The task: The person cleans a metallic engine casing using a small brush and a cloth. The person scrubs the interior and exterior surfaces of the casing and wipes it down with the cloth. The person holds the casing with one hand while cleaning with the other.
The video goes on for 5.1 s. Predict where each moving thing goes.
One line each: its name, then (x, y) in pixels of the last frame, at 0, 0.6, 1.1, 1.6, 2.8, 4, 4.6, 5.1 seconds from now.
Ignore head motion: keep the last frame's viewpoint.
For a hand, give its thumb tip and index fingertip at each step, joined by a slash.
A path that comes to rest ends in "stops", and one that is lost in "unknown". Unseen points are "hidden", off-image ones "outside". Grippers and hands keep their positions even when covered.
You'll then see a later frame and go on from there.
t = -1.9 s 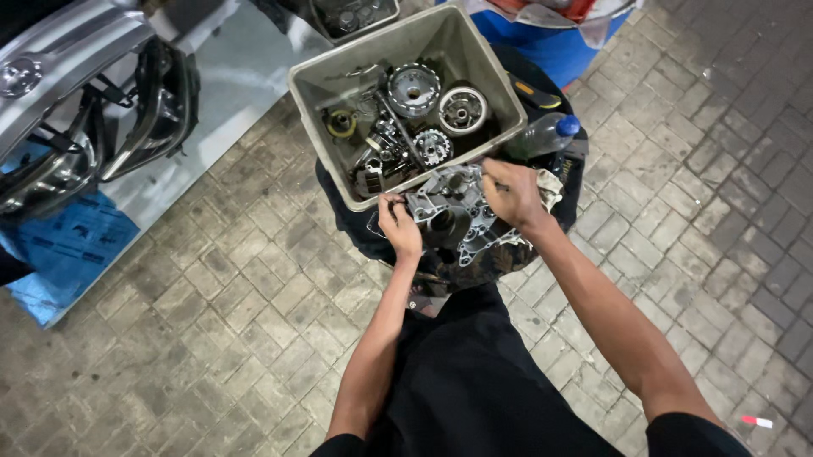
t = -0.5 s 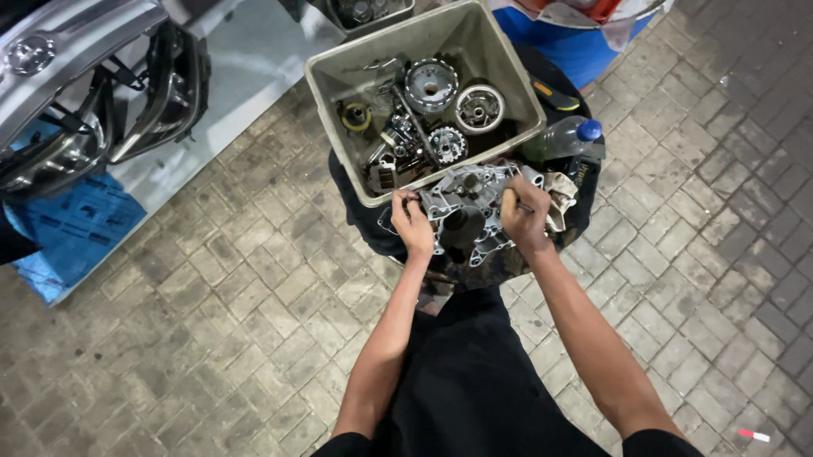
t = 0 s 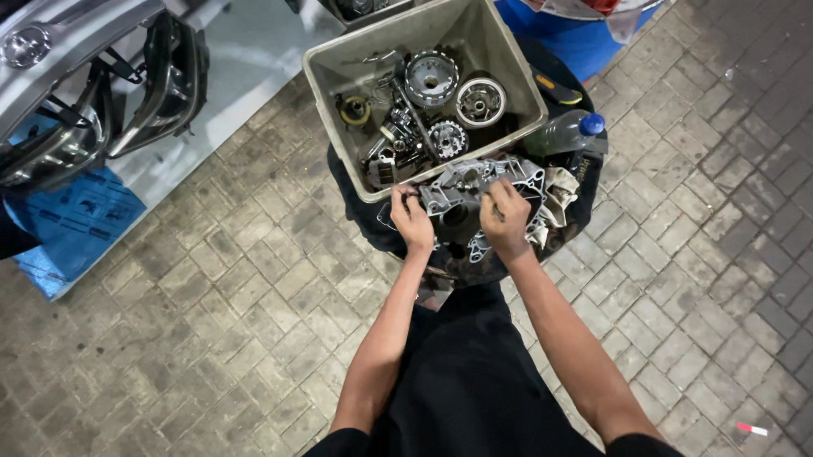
right hand: (489, 191)/(487, 201) (490, 199)/(494, 195) (504, 217)/(501, 200) (490, 208)/(488, 195) (489, 207)/(483, 192) (497, 205)/(494, 198) (500, 204)/(492, 193) (498, 196)/(492, 193)

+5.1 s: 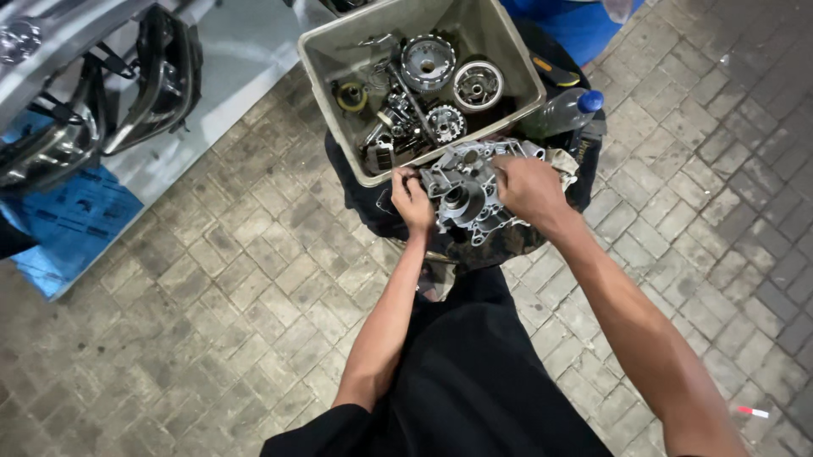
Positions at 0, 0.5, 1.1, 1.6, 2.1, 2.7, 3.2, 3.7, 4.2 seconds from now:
small thin cleaning brush: (495, 171) (504, 161) (505, 171) (500, 170) (512, 171) (505, 168) (514, 168) (516, 163) (518, 177)
right hand: (496, 176)/(491, 175) (494, 166)/(487, 162) (499, 181)/(494, 179) (496, 171)/(483, 162) (504, 171)/(495, 165) (499, 168)/(491, 162) (505, 171)/(499, 168) (507, 165)/(498, 160) (513, 176)/(506, 170)

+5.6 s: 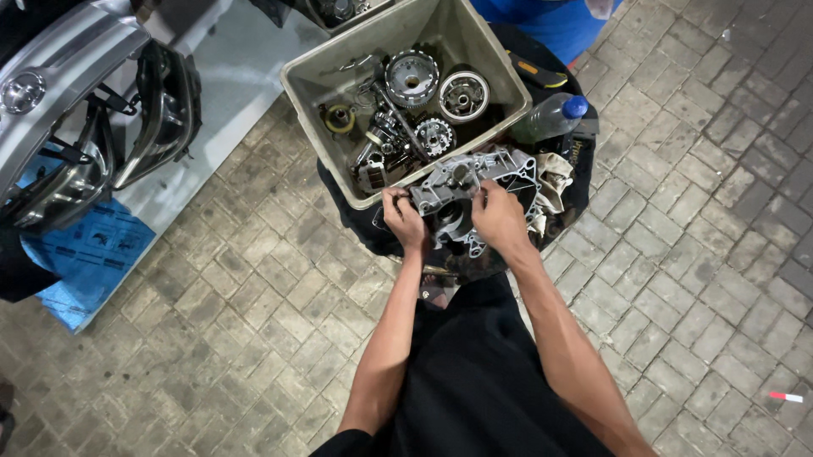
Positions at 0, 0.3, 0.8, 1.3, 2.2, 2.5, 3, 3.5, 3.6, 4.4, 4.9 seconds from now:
right hand: (472, 194)/(470, 197) (468, 204)/(475, 214) (480, 193)/(469, 204) (478, 193)/(464, 197) (471, 198)/(460, 200) (465, 191)/(456, 197) (469, 191)/(462, 200) (475, 190)/(466, 197) (471, 188)/(463, 195) (478, 191)/(468, 203) (471, 197)/(464, 209)

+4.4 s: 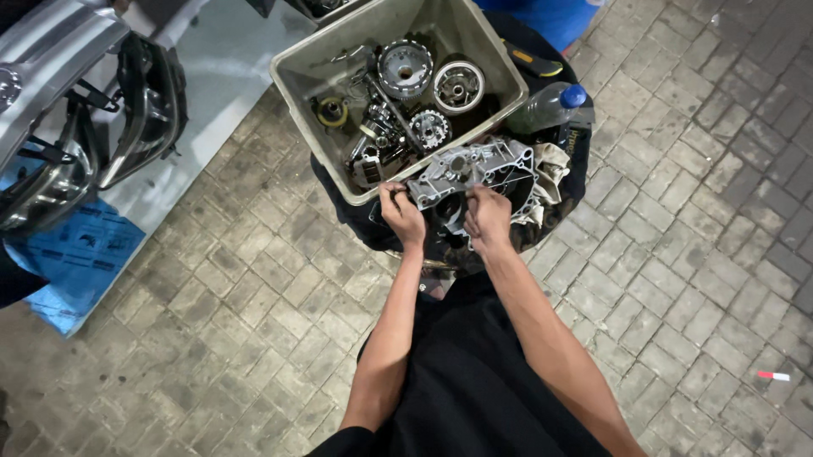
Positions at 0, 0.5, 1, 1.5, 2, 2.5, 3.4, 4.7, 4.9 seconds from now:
small thin cleaning brush: (476, 183) (479, 187) (472, 181) (474, 180) (476, 185) (481, 184) (477, 180) (496, 175) (495, 174)
right hand: (475, 184)/(466, 195) (469, 190)/(462, 201) (470, 185)/(460, 198) (466, 185)/(454, 196) (469, 189)/(459, 200) (474, 189)/(465, 200) (470, 189)/(458, 199) (485, 178)/(485, 186) (490, 178)/(485, 171)

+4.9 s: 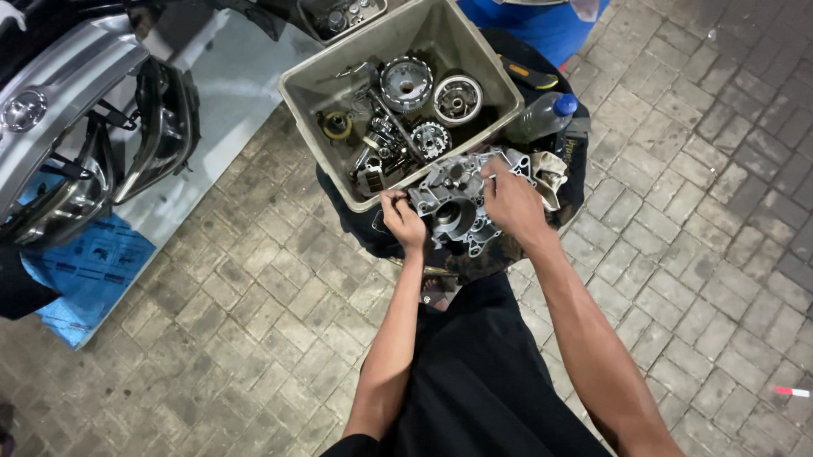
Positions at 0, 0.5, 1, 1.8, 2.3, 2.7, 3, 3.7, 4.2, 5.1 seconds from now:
small thin cleaning brush: (492, 179) (505, 191) (493, 190) (484, 191) (486, 195) (490, 196) (479, 191) (480, 198) (481, 195) (476, 202)
right hand: (487, 183)/(483, 177) (503, 195)/(497, 190) (484, 197)/(476, 190) (487, 204)/(488, 210) (482, 201)/(479, 201) (490, 200)/(482, 194) (481, 207)/(475, 202) (483, 202)/(475, 195) (486, 203)/(479, 196) (476, 215)/(471, 207)

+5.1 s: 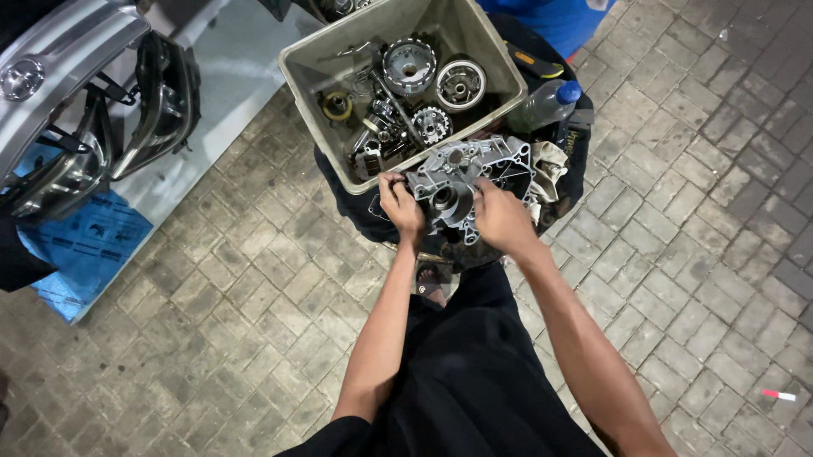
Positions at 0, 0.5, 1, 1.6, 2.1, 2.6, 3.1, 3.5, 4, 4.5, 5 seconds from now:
small thin cleaning brush: (473, 188) (468, 184) (466, 184) (474, 182) (475, 185) (469, 184) (487, 167) (483, 168) (478, 179) (497, 171) (484, 173)
right hand: (472, 200)/(467, 193) (464, 194)/(459, 183) (460, 194)/(453, 183) (473, 190)/(471, 182) (472, 194)/(469, 180) (465, 190)/(460, 181) (479, 172)/(474, 170) (474, 174)/(467, 173) (471, 188)/(463, 185) (484, 183)/(476, 184) (477, 180)/(471, 183)

